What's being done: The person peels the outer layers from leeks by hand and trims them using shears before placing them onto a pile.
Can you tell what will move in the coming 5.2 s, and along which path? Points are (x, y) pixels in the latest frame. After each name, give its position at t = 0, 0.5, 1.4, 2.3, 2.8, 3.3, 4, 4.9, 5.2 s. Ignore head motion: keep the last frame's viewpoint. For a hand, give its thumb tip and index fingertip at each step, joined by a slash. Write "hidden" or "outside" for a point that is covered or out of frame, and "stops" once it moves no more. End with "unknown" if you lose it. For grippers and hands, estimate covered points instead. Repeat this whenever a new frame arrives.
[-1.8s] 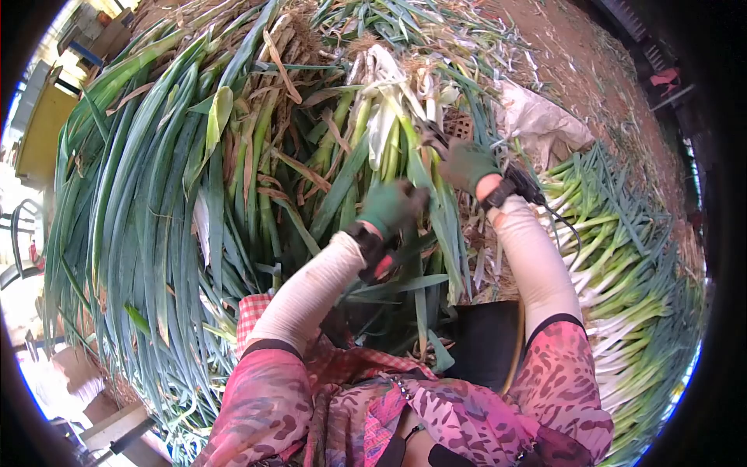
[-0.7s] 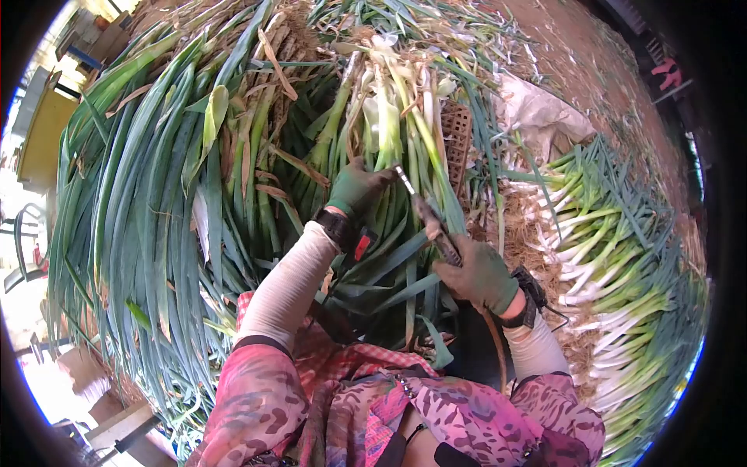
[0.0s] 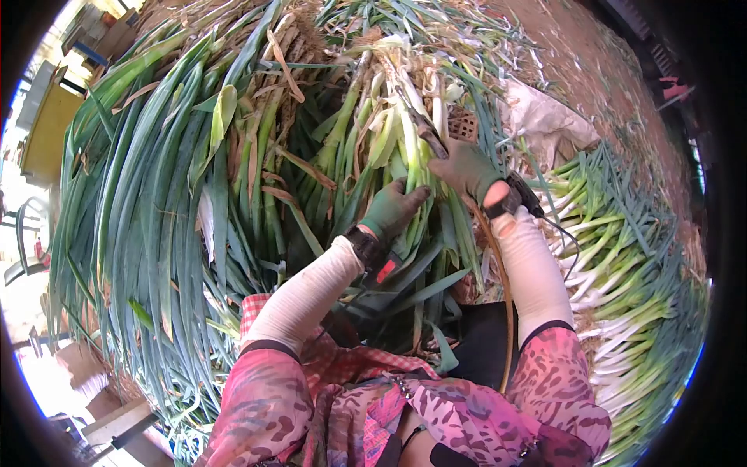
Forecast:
air nozzle tool with orange hose: (430, 134) (437, 167) (420, 134) (445, 167) (421, 168) (430, 185) (420, 136) (429, 136) (442, 161)
bunch of leeks: (411, 163) (409, 163) (417, 178) (401, 170) (388, 160) (390, 159) (399, 156) (401, 167) (391, 172)
left hand: (428, 190)/(418, 187) (416, 180)/(423, 190) (434, 198)/(429, 198) (383, 173)/(371, 164) (387, 147)/(380, 155) (385, 149)/(383, 153) (401, 160)/(385, 159) (406, 166)/(392, 169) (368, 175)/(348, 182)
right hand: (434, 158)/(446, 151) (447, 196)/(458, 187) (435, 157)/(448, 150) (448, 197)/(455, 198) (422, 203)/(432, 201) (439, 223)/(445, 217) (425, 161)/(440, 156) (446, 163)/(455, 156) (458, 190)/(469, 181)

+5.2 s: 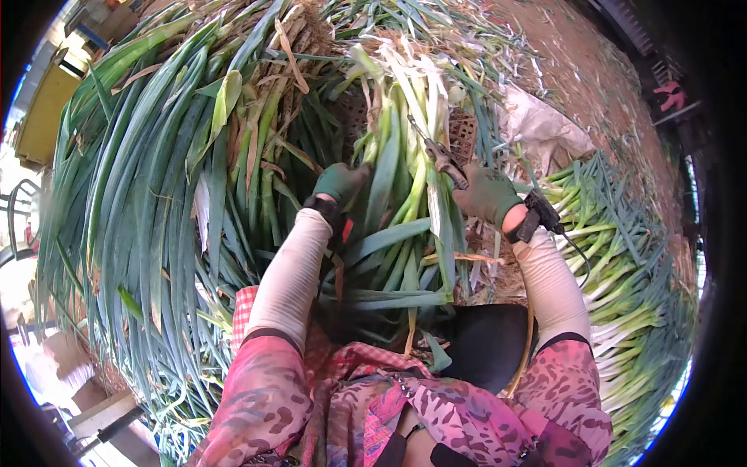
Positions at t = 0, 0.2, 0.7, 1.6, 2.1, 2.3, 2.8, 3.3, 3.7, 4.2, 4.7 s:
air nozzle tool with orange hose: (444, 160) (441, 161) (440, 201) (425, 180) (422, 190) (426, 214) (421, 146) (404, 109) (428, 126) (430, 163) (429, 184)
bunch of leeks: (391, 169) (388, 171) (394, 162) (398, 177) (379, 170) (371, 162) (390, 165) (396, 164) (357, 156) (382, 163) (358, 164)
left hand: (368, 171)/(346, 177) (370, 181)/(358, 179) (404, 177)/(384, 176) (406, 209)/(387, 218) (351, 198)/(342, 190) (357, 166)/(352, 165) (398, 179)/(384, 166) (415, 192)/(395, 190) (347, 170)/(337, 171) (408, 192)/(386, 189) (311, 158)/(310, 156)
right hand: (458, 190)/(469, 182) (454, 191)/(465, 185) (450, 241)/(457, 232) (438, 211)/(450, 204) (436, 226)/(449, 220) (438, 258)/(449, 245) (424, 176)/(439, 183) (412, 137)/(426, 139) (431, 154)/(442, 160) (434, 193)/(447, 193) (436, 216)/(445, 215)

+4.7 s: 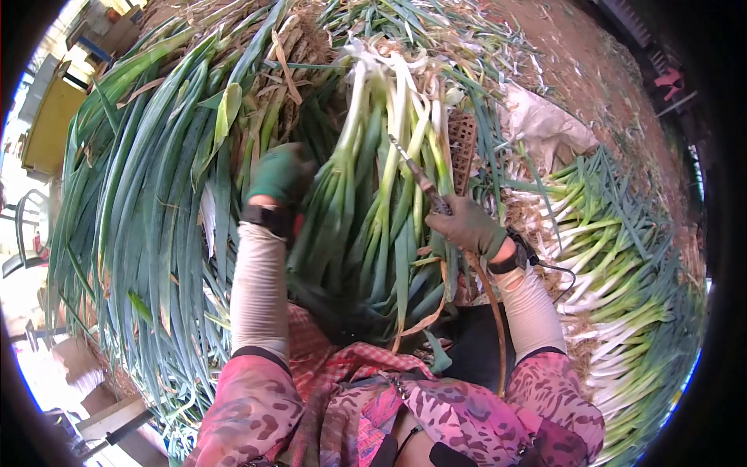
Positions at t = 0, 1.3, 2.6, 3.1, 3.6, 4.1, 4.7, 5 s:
air nozzle tool with orange hose: (426, 186) (409, 172) hidden hidden hidden hidden hidden hidden
bunch of leeks: (356, 169) (355, 190) (367, 196) (377, 220) (363, 200) (351, 175) (386, 208) (380, 211)
left hand: (311, 164)/(310, 162) (360, 212)/(367, 214) (376, 209)/(378, 209) (387, 241)/(370, 225) (360, 198)/(368, 198) (350, 173)/(359, 165) (388, 214)/(393, 191) (390, 222)/(394, 212)
right hand: (433, 217)/(443, 216) (418, 205)/(432, 203) (500, 239)/(513, 232) (425, 179)/(421, 175) (378, 138)/(367, 151) (420, 147)/(406, 150) (399, 188)/(394, 178) (398, 197)/(385, 185)

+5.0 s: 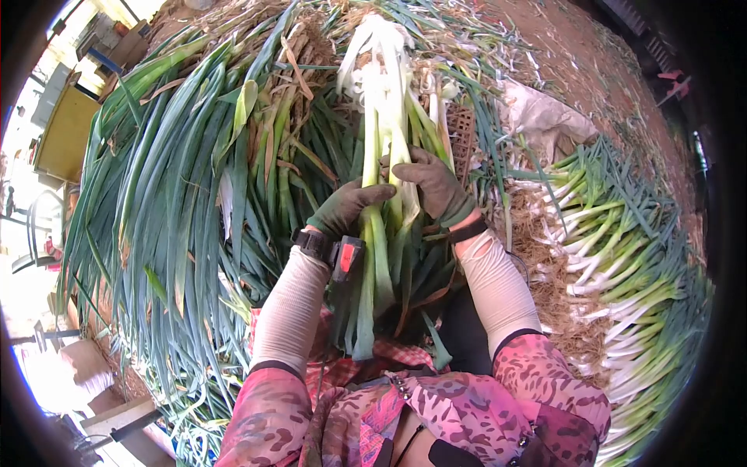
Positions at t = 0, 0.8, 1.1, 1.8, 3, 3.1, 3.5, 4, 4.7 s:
bunch of leeks: (383, 181) (297, 129) hidden (443, 409) (479, 460) (470, 456) (428, 430) (407, 425) (395, 400)
handful of peeled leek skins: hidden hidden hidden (664, 243) (586, 275) (584, 320) (556, 302) (592, 205) (526, 300)
left hand: (392, 189)/(396, 185) (303, 143)/(312, 134) unknown
right hand: (398, 167)/(386, 159) (387, 217)/(396, 185) (384, 221)/(389, 188) (649, 252)/(617, 233) (659, 204)/(643, 158) (658, 259)/(649, 206) (569, 266)/(574, 228) (636, 187)/(639, 176) (542, 285)/(539, 262)

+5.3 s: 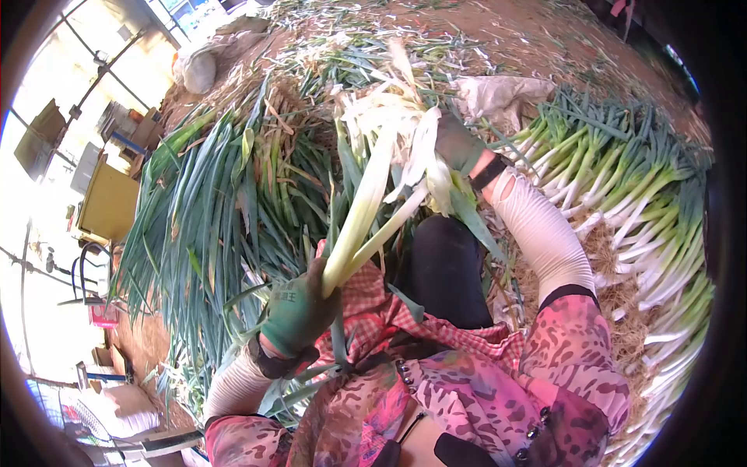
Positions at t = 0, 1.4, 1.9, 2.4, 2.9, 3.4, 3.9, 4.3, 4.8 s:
bunch of leeks: (344, 257) (321, 275) (364, 269) (353, 272) (364, 270) (357, 287) (326, 281) (356, 276) (347, 295)
handful of peeled leek skins: (430, 158) (548, 130) (452, 161) (484, 171) (452, 175) (484, 193) (561, 153) (478, 169) (552, 145)
left hand: (336, 290)/(327, 269) (320, 311)/(315, 283) (365, 309)/(372, 273) (356, 313)/(363, 285) (365, 305)/(364, 256) (350, 325)/(359, 282) (316, 316)/(329, 299) (339, 317)/(357, 297) (335, 329)/(346, 300)
right hand: (416, 142)/(405, 131) (557, 129)/(553, 127) (465, 140)/(447, 123) (479, 140)/(468, 130) (441, 153)/(428, 145) (488, 142)/(464, 128) (566, 141)/(560, 129) (478, 148)/(468, 129) (554, 122)/(548, 118)

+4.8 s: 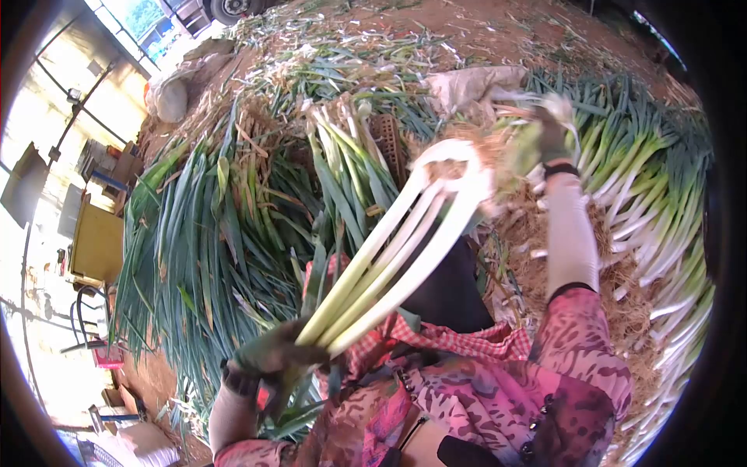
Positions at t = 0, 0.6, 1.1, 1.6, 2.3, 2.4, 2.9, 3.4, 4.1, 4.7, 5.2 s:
bunch of leeks: (338, 321) (342, 287) (331, 286) (307, 276) (95, 257) (90, 276) (70, 318) (89, 313) (103, 285) (281, 249) (537, 15)
handful of peeled leek skins: (531, 134) (444, 162) (505, 137) (517, 143) (464, 195) (377, 97) hidden hidden hidden hidden hidden
left hand: (331, 357)/(338, 325) (337, 321)/(331, 285) (336, 315)/(329, 278) (314, 307)/(305, 273) (79, 249)/(84, 227) (70, 270)/(74, 245) (56, 335)/(57, 286) (78, 342)/(85, 278) (99, 266)/(110, 260) (288, 290)/(286, 286) (268, 87)/(257, 18)
right hand: (530, 110)/(524, 107) (451, 161)/(433, 160) (506, 109)/(488, 106) (519, 121)/(514, 111) (467, 133)/(467, 122) (404, 79)/(399, 62) (196, 252)/(175, 239) (195, 242)/(177, 239) (392, 231)/(393, 228) (278, 213)/(257, 202) (578, 41)/(575, 27)

